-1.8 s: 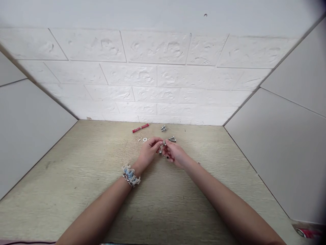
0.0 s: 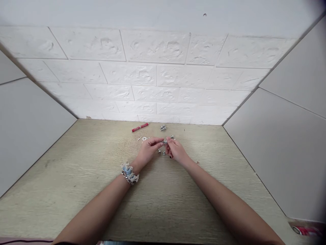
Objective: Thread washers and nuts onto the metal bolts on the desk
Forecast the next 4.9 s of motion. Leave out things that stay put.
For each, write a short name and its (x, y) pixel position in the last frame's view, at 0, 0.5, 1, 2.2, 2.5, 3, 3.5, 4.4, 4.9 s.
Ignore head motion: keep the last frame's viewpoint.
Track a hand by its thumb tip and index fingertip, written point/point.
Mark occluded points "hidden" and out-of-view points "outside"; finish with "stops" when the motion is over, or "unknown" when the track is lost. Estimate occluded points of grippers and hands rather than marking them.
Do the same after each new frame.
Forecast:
right hand: (167, 137)/(166, 148) (165, 144)/(165, 138) (165, 139)/(165, 147) (165, 144)/(164, 139) (170, 137)/(169, 140) (164, 139)/(166, 144) (167, 138)/(167, 145) (168, 141)/(167, 140) (164, 139)/(165, 144)

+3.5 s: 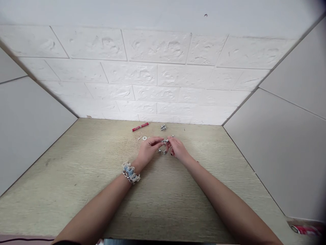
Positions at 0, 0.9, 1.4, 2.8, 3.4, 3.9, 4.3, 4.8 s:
right hand: (168, 137)/(167, 145) (168, 141)/(168, 140) (165, 138)/(166, 144) (165, 141)/(166, 142) (166, 136)/(168, 148) (164, 141)/(165, 142) (164, 144)/(165, 142) (168, 136)/(167, 142)

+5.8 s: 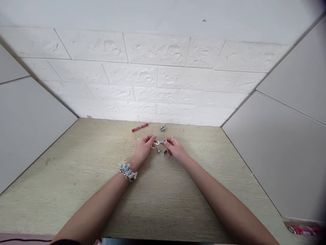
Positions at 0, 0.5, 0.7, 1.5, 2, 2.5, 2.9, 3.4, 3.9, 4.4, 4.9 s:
left hand: (157, 136)/(157, 140) (146, 137)/(147, 135) (148, 136)/(149, 136) (145, 138)/(151, 138) (165, 147)/(167, 142) (152, 138)/(152, 135) (144, 133)/(144, 133) (134, 126)/(132, 125) (140, 137)/(140, 140) (141, 138)/(140, 140) (142, 137)/(141, 140)
right hand: (163, 142)/(164, 143) (163, 142)/(164, 142) (163, 142)/(164, 142) (163, 142)/(164, 143) (162, 143)/(161, 143) (163, 141)/(164, 142) (163, 141)/(165, 142) (163, 142)/(165, 143) (165, 141)/(166, 141) (170, 140)/(171, 138) (172, 139)/(172, 138)

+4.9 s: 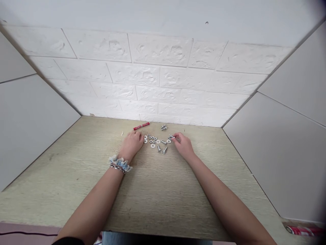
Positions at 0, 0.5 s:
right hand: (172, 138)/(172, 137) (170, 145)/(171, 146)

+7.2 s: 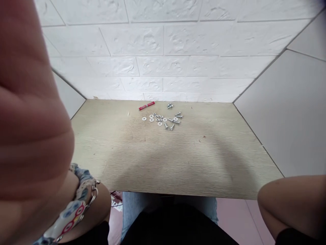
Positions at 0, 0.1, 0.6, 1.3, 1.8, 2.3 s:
silver bolt with washer and nut: (171, 106) (171, 106) (171, 106) (171, 106) (169, 104) (174, 116)

